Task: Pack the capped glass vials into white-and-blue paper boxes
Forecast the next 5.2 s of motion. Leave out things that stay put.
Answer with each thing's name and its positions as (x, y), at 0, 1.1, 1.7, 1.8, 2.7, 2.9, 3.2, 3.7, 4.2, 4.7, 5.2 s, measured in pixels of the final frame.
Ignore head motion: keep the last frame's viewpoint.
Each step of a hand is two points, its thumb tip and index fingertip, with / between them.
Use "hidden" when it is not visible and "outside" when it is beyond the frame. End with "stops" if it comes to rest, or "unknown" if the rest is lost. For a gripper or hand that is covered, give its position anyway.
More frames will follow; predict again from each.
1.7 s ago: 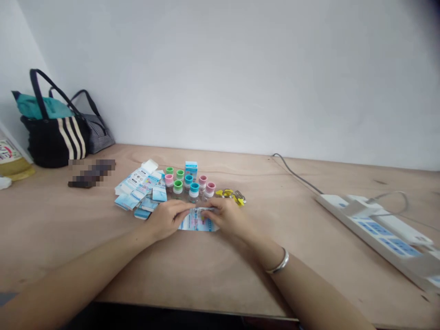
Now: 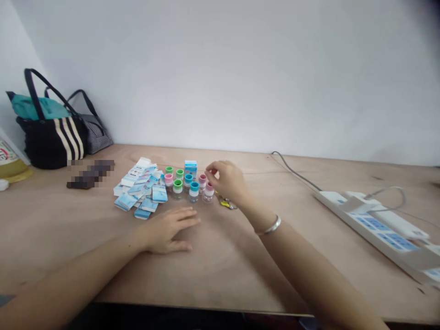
white-and-blue paper box: (190, 169) (198, 206) (199, 215) (200, 216) (194, 217) (197, 219) (200, 219) (192, 216) (188, 223) (188, 225) (186, 218)
green-capped glass vial: hidden hidden (199, 211) (200, 212) (194, 212) (196, 211) (204, 212) (203, 209) (206, 196) (201, 200) (202, 199)
left hand: (189, 243)/(200, 220) (191, 233)/(188, 195) (194, 227)/(189, 199) (194, 229)/(190, 202) (196, 226)/(199, 205) (193, 226)/(192, 204) (196, 226)/(198, 206) (191, 223)/(201, 204) (188, 233)/(202, 212) (188, 234)/(199, 218) (180, 225)/(197, 210)
right hand: (208, 173)/(207, 172) (203, 209)/(202, 192) (198, 199)/(203, 206) (203, 191)/(204, 197) (203, 209)/(204, 212) (205, 212)/(199, 210) (209, 214)/(206, 217) (215, 207)/(212, 211) (215, 193)/(212, 195) (214, 207)/(220, 206) (213, 205)/(219, 207)

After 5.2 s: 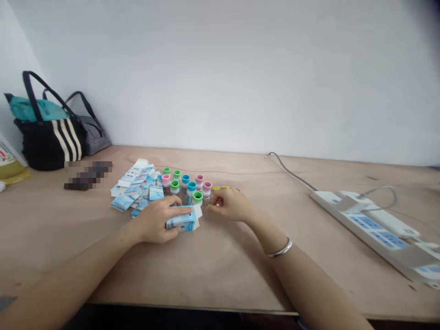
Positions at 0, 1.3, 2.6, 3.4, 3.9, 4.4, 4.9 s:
white-and-blue paper box: (182, 218) (192, 221) (195, 212) (190, 209) (162, 192) (138, 177) (137, 182)
green-capped glass vial: (198, 199) (187, 192) stops
blue-capped glass vial: (191, 190) (189, 181) stops
left hand: (176, 225)/(193, 210) (184, 211)/(187, 205) (185, 213)/(190, 210) (179, 200)/(180, 196) unknown
right hand: (209, 205)/(215, 207) (196, 234)/(205, 218) (203, 213)/(198, 210) (203, 204)/(208, 183) (203, 210)/(202, 207) (203, 210)/(203, 211) (206, 202)/(206, 200)

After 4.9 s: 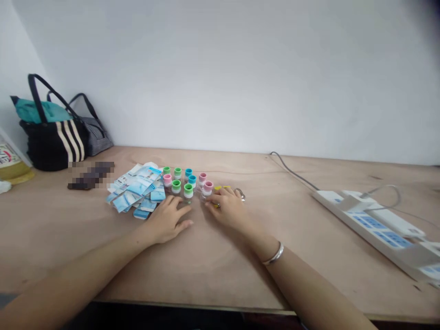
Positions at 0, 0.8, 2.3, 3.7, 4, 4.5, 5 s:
white-and-blue paper box: hidden hidden (185, 218) (175, 218) (175, 218) (181, 215) (187, 213)
white-and-blue paper box: (140, 182) (143, 181) (204, 206) (199, 209) (199, 210) (197, 210) (207, 190)
pink-capped glass vial: (208, 189) (201, 183) stops
left hand: (191, 223)/(193, 208) (149, 185)/(151, 167) (182, 214)/(185, 189) (178, 200)/(180, 193) (185, 207)/(187, 198) (187, 223)/(191, 200) (185, 221)/(187, 198)
right hand: (208, 202)/(208, 199) (205, 203)/(205, 202) (208, 221)/(202, 187) (200, 223)/(199, 200) (200, 224)/(199, 201) (198, 219)/(198, 193) (206, 202)/(212, 186)

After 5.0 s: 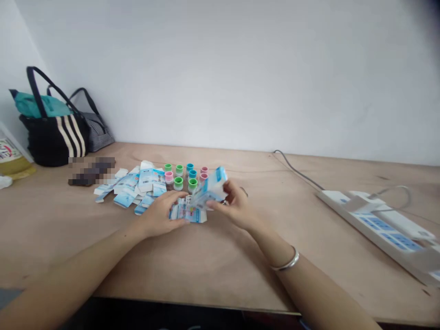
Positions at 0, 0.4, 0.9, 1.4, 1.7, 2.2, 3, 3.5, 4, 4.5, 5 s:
white-and-blue paper box: (188, 212) (189, 209) (190, 209) (189, 208) (196, 213) (196, 215) (200, 207) (199, 210) (201, 203) (254, 167) (233, 173)
white-and-blue paper box: (210, 189) (226, 164) (221, 172) stops
left hand: (187, 220)/(189, 197) (183, 220)/(188, 202) (183, 221)/(188, 202) (183, 218)/(191, 198) (182, 206)/(188, 195) (188, 219)/(190, 200) (182, 202)/(181, 192) (187, 206)/(189, 198) (188, 217)/(187, 189) (182, 205)/(184, 193) (176, 205)/(175, 200)
right hand: (208, 201)/(214, 184) (222, 171)/(233, 166) (210, 183)/(219, 173) (197, 214)/(191, 201) (202, 202)/(195, 194) (199, 227)/(192, 201) (195, 222)/(199, 199) (192, 224)/(197, 201) (200, 216)/(205, 180) (242, 169)/(255, 163) (234, 173)/(245, 172)

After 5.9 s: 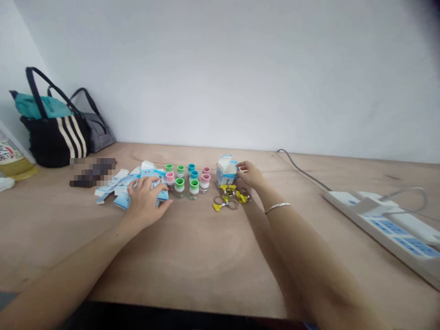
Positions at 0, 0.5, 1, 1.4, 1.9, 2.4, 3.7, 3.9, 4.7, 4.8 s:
white-and-blue paper box: (232, 171) (236, 171) (237, 172) (240, 173) stops
white-and-blue paper box: (152, 179) (152, 179) (152, 179) (152, 179) (154, 177) (154, 178) (201, 210) (200, 215) stops
left hand: (169, 198)/(167, 190) (169, 198)/(167, 189) (170, 200)/(168, 191) (165, 201)/(168, 182) (156, 195)/(166, 184) (150, 177)/(157, 172) (167, 195)/(161, 192) (174, 215)/(180, 200) (183, 212)/(183, 202) (184, 215)/(186, 202)
right hand: (235, 171)/(236, 166) (237, 176)/(237, 164) (243, 173)/(240, 171) (236, 172)/(241, 162) (203, 211)/(201, 205) (201, 224)/(197, 217) (209, 225)/(202, 201) (208, 230)/(203, 209) (202, 231)/(196, 204) (202, 232)/(194, 206)

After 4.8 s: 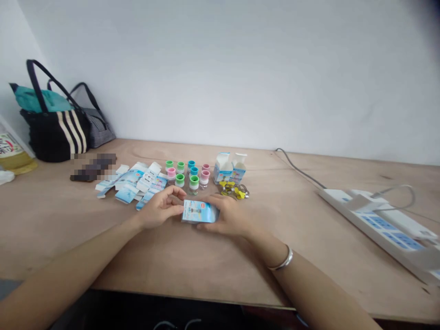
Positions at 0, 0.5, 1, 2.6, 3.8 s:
white-and-blue paper box: (199, 211) (197, 196) (267, 160) (253, 176) (253, 176)
white-and-blue paper box: (149, 178) (149, 178) (148, 177) (199, 216) (201, 213)
left hand: (185, 209)/(186, 196) (187, 214)/(186, 193) (158, 181)/(155, 172) (187, 226)/(189, 202) (181, 211)/(181, 201)
right hand: (201, 225)/(195, 200) (203, 215)/(208, 179) (254, 166)/(273, 157) (200, 231)/(195, 209) (201, 222)/(200, 205)

